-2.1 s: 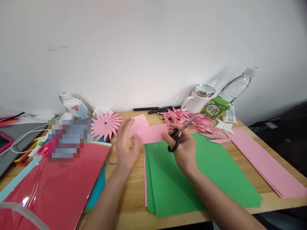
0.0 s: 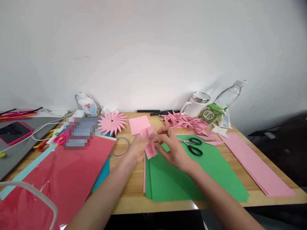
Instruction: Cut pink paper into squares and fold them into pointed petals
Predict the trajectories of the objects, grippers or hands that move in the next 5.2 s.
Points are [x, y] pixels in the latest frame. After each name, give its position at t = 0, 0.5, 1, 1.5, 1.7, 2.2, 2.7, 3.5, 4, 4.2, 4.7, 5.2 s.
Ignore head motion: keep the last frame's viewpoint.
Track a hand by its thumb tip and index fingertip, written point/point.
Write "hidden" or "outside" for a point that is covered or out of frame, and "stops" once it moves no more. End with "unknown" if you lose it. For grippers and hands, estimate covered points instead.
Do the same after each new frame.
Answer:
creased pink paper square: [149, 142] [146, 147] [151, 135] [147, 139] [147, 139] [145, 141] [146, 143] [145, 144] stops
left hand: [159, 133]/[156, 131] [146, 142]/[149, 137] [145, 146]/[145, 131] [148, 145]/[146, 144] [148, 145]/[146, 141] [146, 143]/[139, 129] [147, 145]/[146, 138] [147, 143]/[148, 140] [146, 143]/[147, 141] [146, 142]/[148, 141] [146, 144]/[147, 139] [146, 143]/[146, 141]
right hand: [158, 144]/[152, 141] [151, 150]/[149, 150] [153, 140]/[154, 136] [153, 140]/[152, 142] [153, 140]/[153, 143] [150, 143]/[155, 137] [150, 142]/[154, 144] [149, 142]/[152, 143] [149, 143]/[153, 144] stops

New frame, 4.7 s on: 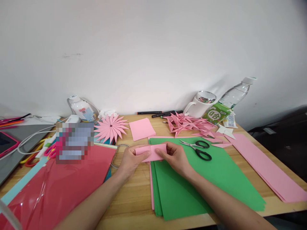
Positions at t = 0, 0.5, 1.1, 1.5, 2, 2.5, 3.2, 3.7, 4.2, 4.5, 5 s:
creased pink paper square: [151, 153] [151, 154] [152, 153] [152, 153] [152, 153] [152, 154] [153, 156] [154, 158] [165, 161] [171, 165] [172, 164]
left hand: [153, 153]/[153, 146] [152, 151]/[151, 149] [151, 150]/[151, 148] [150, 149]/[151, 149] [150, 149]/[151, 150] [151, 150]/[151, 152] [153, 151]/[152, 154] [153, 152]/[153, 155] [163, 157]/[162, 160] [168, 159]/[168, 164] [165, 160]/[168, 167]
right hand: [156, 152]/[160, 154] [155, 152]/[159, 155] [157, 151]/[160, 153] [157, 150]/[160, 153] [157, 150]/[159, 152] [156, 152]/[159, 152] [157, 149]/[159, 153] [158, 150]/[159, 154] [168, 154]/[169, 158] [176, 157]/[175, 160] [177, 157]/[176, 156]

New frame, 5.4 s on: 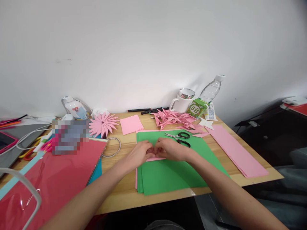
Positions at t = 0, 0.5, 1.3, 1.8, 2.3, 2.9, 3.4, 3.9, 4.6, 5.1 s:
black-handled scissors: [179, 138] [179, 138] [179, 138] [179, 138] [179, 138] [179, 138] [179, 138] [179, 138] [159, 141] [143, 150]
creased pink paper square: [154, 157] [153, 155] [157, 154] [153, 155] [151, 152] [137, 140] [137, 143] [138, 143] [142, 154] [142, 162]
left hand: [153, 154]/[152, 156] [157, 161]/[152, 157] [154, 162]/[151, 155] [145, 164]/[144, 152] [145, 152]/[142, 147] [130, 136]/[132, 134] [129, 137]/[132, 133] [131, 138]/[136, 137] [136, 145]/[138, 151] [136, 147]/[138, 154]
right hand: [160, 154]/[157, 156] [156, 159]/[156, 163] [168, 157]/[168, 160] [171, 158]/[171, 163] [154, 154]/[154, 149] [140, 140]/[141, 142] [140, 143]/[141, 144] [142, 140]/[142, 143] [163, 145]/[156, 136] [147, 162]/[140, 149]

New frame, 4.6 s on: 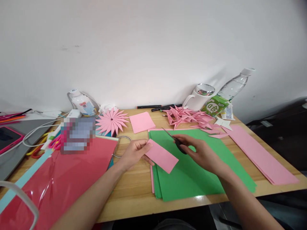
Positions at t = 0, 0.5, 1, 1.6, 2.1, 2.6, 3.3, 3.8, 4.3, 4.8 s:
black-handled scissors: [178, 142] [163, 152] [165, 153] [165, 154] [164, 153] [185, 138] [189, 134] stops
creased pink paper square: [161, 156] [161, 164] [161, 166] [161, 167] [162, 166] [160, 159] [158, 149] [157, 141] [154, 143] [154, 138]
right hand: [181, 145]/[173, 136] [166, 164]/[157, 149] [169, 165]/[159, 150] [167, 161]/[157, 150] [168, 160]/[156, 148] [189, 143]/[184, 133] [158, 149]/[162, 150] [163, 140]/[164, 136] [158, 149]/[158, 147] [161, 141]/[158, 135]

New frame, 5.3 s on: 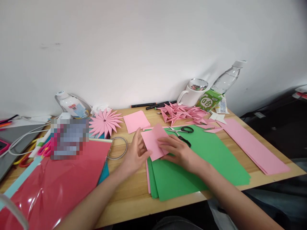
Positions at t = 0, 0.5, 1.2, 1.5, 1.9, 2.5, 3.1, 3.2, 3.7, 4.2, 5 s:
left hand: [153, 151]/[148, 130] [160, 162]/[162, 152] [157, 157]/[163, 150] [167, 170]/[168, 162] [167, 169]/[166, 159] [171, 174]/[165, 156] [171, 174]/[165, 156] [171, 174]/[165, 156] [171, 176]/[166, 156] [172, 186]/[168, 159] [165, 172]/[163, 159]
right hand: [162, 156]/[156, 149] [167, 151]/[163, 145] [163, 155]/[166, 155] [164, 152]/[164, 146] [163, 149]/[162, 145] [164, 143]/[160, 144] [165, 145]/[160, 143] [165, 145]/[160, 143] [162, 145]/[160, 145] [164, 146]/[163, 147] [167, 154]/[166, 153]

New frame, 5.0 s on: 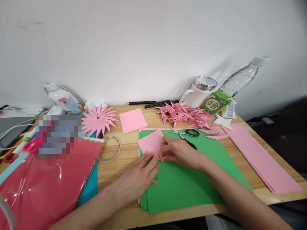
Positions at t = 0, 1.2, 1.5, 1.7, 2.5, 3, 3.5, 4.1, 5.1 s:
left hand: [158, 181]/[158, 166] [154, 170]/[157, 161] [154, 165]/[154, 156] [152, 164]/[153, 158] [152, 169]/[157, 163] [153, 170]/[155, 165] [152, 173]/[156, 165] [154, 177]/[156, 165] [154, 178]/[157, 164]
right hand: [163, 160]/[161, 159] [164, 143]/[156, 142] [161, 153]/[157, 149] [164, 170]/[161, 160] [161, 152]/[162, 154] [160, 150]/[162, 153] [160, 151]/[161, 152] [159, 151]/[160, 152] [159, 160]/[158, 153]

